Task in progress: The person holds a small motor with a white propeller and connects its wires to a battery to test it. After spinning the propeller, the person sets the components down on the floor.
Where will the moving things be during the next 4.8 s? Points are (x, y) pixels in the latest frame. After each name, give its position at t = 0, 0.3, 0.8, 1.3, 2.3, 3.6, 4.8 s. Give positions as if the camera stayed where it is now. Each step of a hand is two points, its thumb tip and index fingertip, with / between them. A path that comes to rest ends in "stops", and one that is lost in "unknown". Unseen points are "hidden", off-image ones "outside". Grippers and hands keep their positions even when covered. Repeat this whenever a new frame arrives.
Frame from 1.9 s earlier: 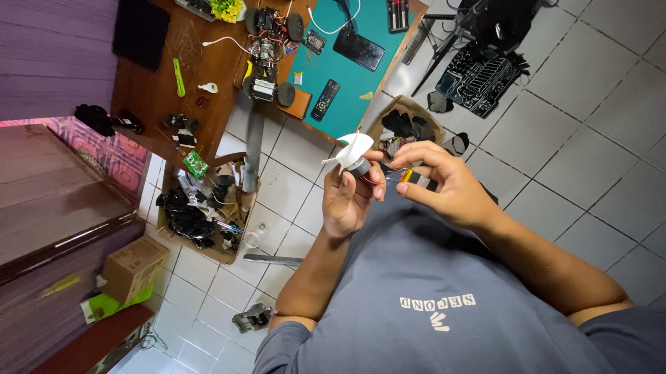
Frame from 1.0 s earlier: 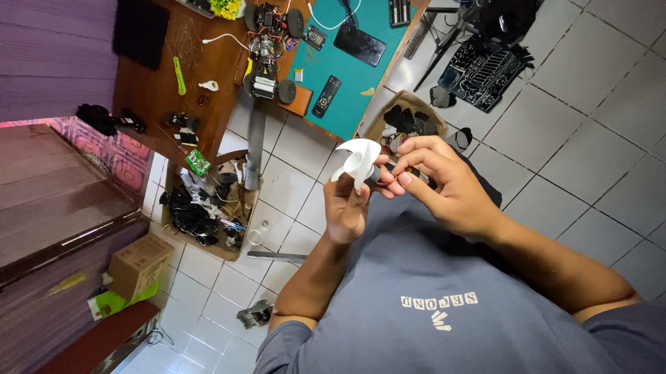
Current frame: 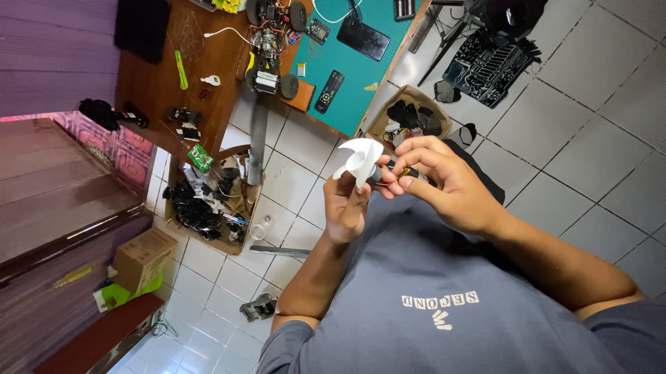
small motor with white propeller: (363, 164) (363, 164) (363, 168) (348, 179) (343, 168) (344, 163) (331, 138)
left hand: (363, 183)/(380, 158) (364, 183)/(381, 159) (364, 188)/(378, 161) (358, 203)/(364, 162) (349, 194)/(355, 154) (352, 192)/(360, 153) (333, 162)/(354, 139)
right hand: (404, 182)/(396, 174) (402, 183)/(394, 176) (398, 183)/(395, 178) (395, 184)/(395, 176) (390, 187)/(392, 179) (390, 188)/(392, 181) (373, 172)/(371, 158)

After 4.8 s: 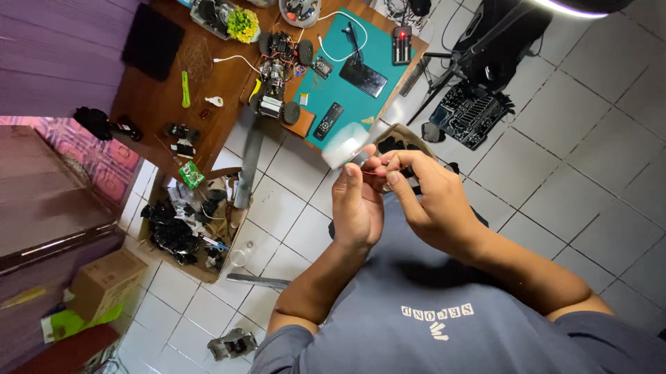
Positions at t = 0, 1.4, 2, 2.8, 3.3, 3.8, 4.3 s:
small motor with white propeller: (348, 148) (310, 317) outside outside (140, 305) (165, 221) (194, 223)
small black and yellow battery: hidden hidden hidden hidden hidden (155, 270) (229, 251)
left hand: (349, 168)/(367, 149) (328, 310)/(313, 293) outside (181, 356)/(158, 349) (148, 296)/(128, 291) (172, 238)/(181, 229) (192, 245)/(211, 231)
right hand: (390, 174)/(388, 162) (349, 288)/(359, 283) (368, 363)/(379, 348) (234, 318)/(253, 314) (188, 280)/(184, 274) (208, 245)/(213, 224) (268, 235)/(279, 218)

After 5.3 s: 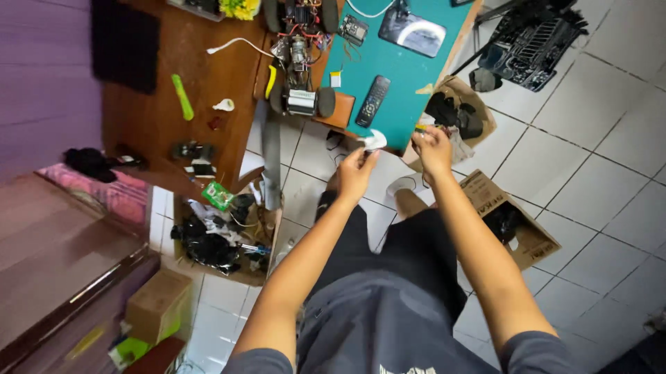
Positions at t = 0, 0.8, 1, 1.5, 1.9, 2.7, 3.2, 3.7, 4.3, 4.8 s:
small motor with white propeller: (371, 142) (366, 91) (368, 97) (363, 118) (360, 123) (373, 115) (364, 66) (362, 64) (361, 77) (361, 77)
small black and yellow battery: (423, 130) (363, 45) stops
left hand: (379, 146)/(375, 143) (372, 108)/(366, 103) (372, 118)/(371, 112) (368, 141)/(367, 131) (367, 154)/(367, 140) (369, 137)/(371, 137) (366, 79)/(359, 77) (371, 82)/(352, 72) (344, 158)/(339, 152) (338, 188)/(334, 171)
right hand: (414, 129)/(419, 123) (382, 109)/(387, 78) (376, 119)/(367, 95) (367, 146)/(365, 126) (371, 156)/(366, 137) (430, 124)/(414, 124) (417, 145)/(413, 143) (412, 151)/(409, 147) (397, 156)/(395, 151) (414, 175)/(408, 171)

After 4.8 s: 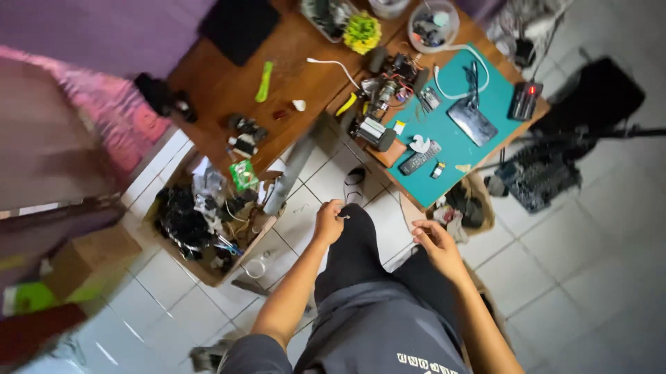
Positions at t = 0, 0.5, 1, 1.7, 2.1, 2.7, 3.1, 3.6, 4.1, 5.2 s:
left hand: (342, 213)/(345, 196) (331, 268)/(329, 258) (251, 314)/(246, 308) (166, 334)/(167, 330) (134, 324)/(134, 319) (127, 311)/(127, 305) (142, 284)/(143, 279) (146, 257)/(151, 253) (157, 246)/(160, 240) (150, 277)/(150, 273)
right hand: (417, 232)/(412, 225) (438, 258)/(433, 253) (341, 258)/(341, 255) (221, 272)/(222, 269) (184, 250)/(188, 248) (164, 232)/(169, 231) (190, 242)/(194, 240) (260, 248)/(261, 241) (275, 250)/(275, 242) (234, 244)/(235, 238)

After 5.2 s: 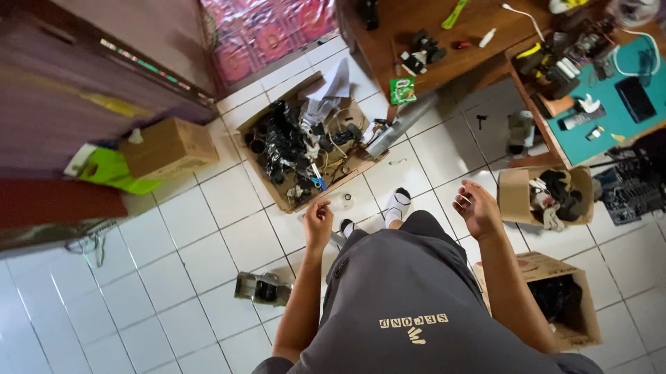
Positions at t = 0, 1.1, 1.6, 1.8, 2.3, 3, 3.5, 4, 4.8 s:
left hand: (329, 205)/(330, 199) (315, 206)/(313, 198) (312, 204)/(311, 197) (311, 203)/(313, 198) (313, 193)/(311, 189) (311, 188)/(307, 181) (311, 188)/(307, 181) (350, 172)/(350, 164) (472, 203)/(473, 198)
right hand: (469, 184)/(463, 181) (441, 151)/(436, 151) (439, 146)/(433, 147) (438, 144)/(432, 145) (441, 146)/(437, 147) (450, 153)/(446, 154) (456, 162)/(454, 165) (483, 217)/(478, 217) (551, 307)/(544, 301)

